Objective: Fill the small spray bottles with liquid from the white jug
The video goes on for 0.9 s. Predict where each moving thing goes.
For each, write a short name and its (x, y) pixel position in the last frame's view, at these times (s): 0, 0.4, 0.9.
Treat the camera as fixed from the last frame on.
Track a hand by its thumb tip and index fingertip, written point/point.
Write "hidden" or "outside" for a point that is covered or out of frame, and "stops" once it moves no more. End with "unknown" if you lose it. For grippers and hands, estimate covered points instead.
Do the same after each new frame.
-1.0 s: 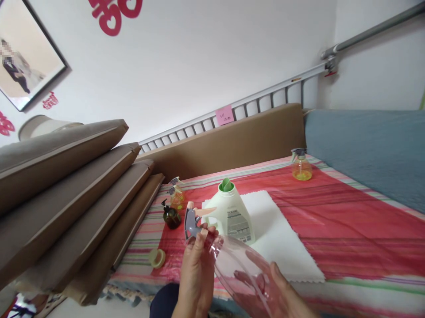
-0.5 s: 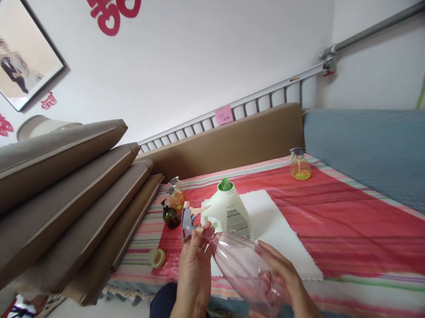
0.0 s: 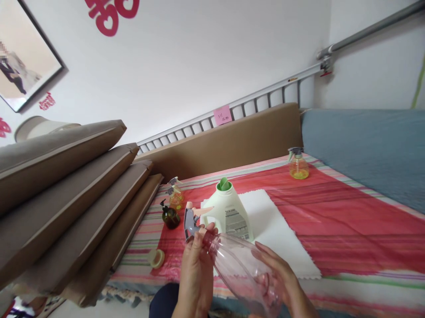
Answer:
left hand: (199, 229)/(206, 229) (204, 231)/(209, 229) (203, 230)/(203, 220)
right hand: (256, 301)/(260, 254) (266, 269)/(249, 253) (267, 261)/(239, 272)

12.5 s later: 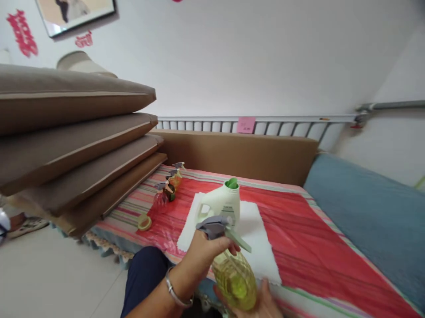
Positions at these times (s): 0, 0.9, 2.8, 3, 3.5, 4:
yellow ribbed spray bottle: (234, 278) (243, 273) (291, 235) (295, 216) (321, 205) (316, 200)
grey spray head with pale green trigger: (218, 228) (218, 215) (205, 203) (210, 204) (224, 205) (226, 206)
white jug with green spout: (222, 206) (222, 206) (224, 211) (229, 211) (240, 213) (242, 214)
left hand: (232, 242)/(234, 250) (233, 225)/(235, 238) (209, 206)/(212, 195) (215, 206)/(218, 196) (221, 206)/(228, 195) (223, 206)/(230, 195)

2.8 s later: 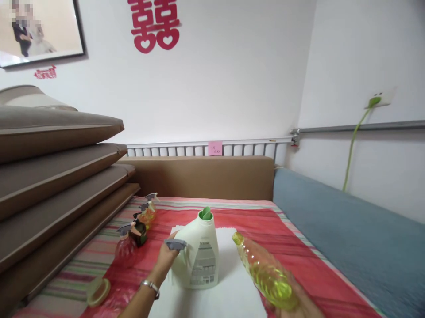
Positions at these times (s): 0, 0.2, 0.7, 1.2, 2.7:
yellow ribbed spray bottle: (266, 273) (266, 245) (284, 228) (280, 223) (225, 200)
grey spray head with pale green trigger: (177, 246) (183, 246) (199, 243) (201, 244) (188, 250)
white jug with green spout: (198, 253) (203, 252) (216, 253) (218, 254) (206, 255)
left hand: (182, 248)/(186, 233) (189, 246)/(192, 232) (196, 245)/(203, 229) (198, 245)/(205, 228) (185, 252)/(194, 240)
right hand: (288, 265)/(264, 257) (287, 242)/(271, 236) (296, 217)/(285, 218) (289, 209)/(284, 211) (221, 205)/(218, 186)

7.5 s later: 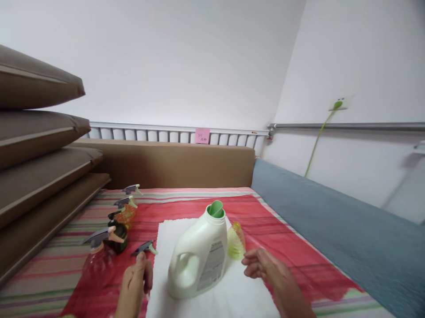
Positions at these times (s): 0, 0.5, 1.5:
left hand: (145, 254)/(149, 287) (138, 249)/(143, 282) (135, 247)/(143, 276)
right hand: (258, 248)/(247, 261) (260, 234)/(252, 274) unknown

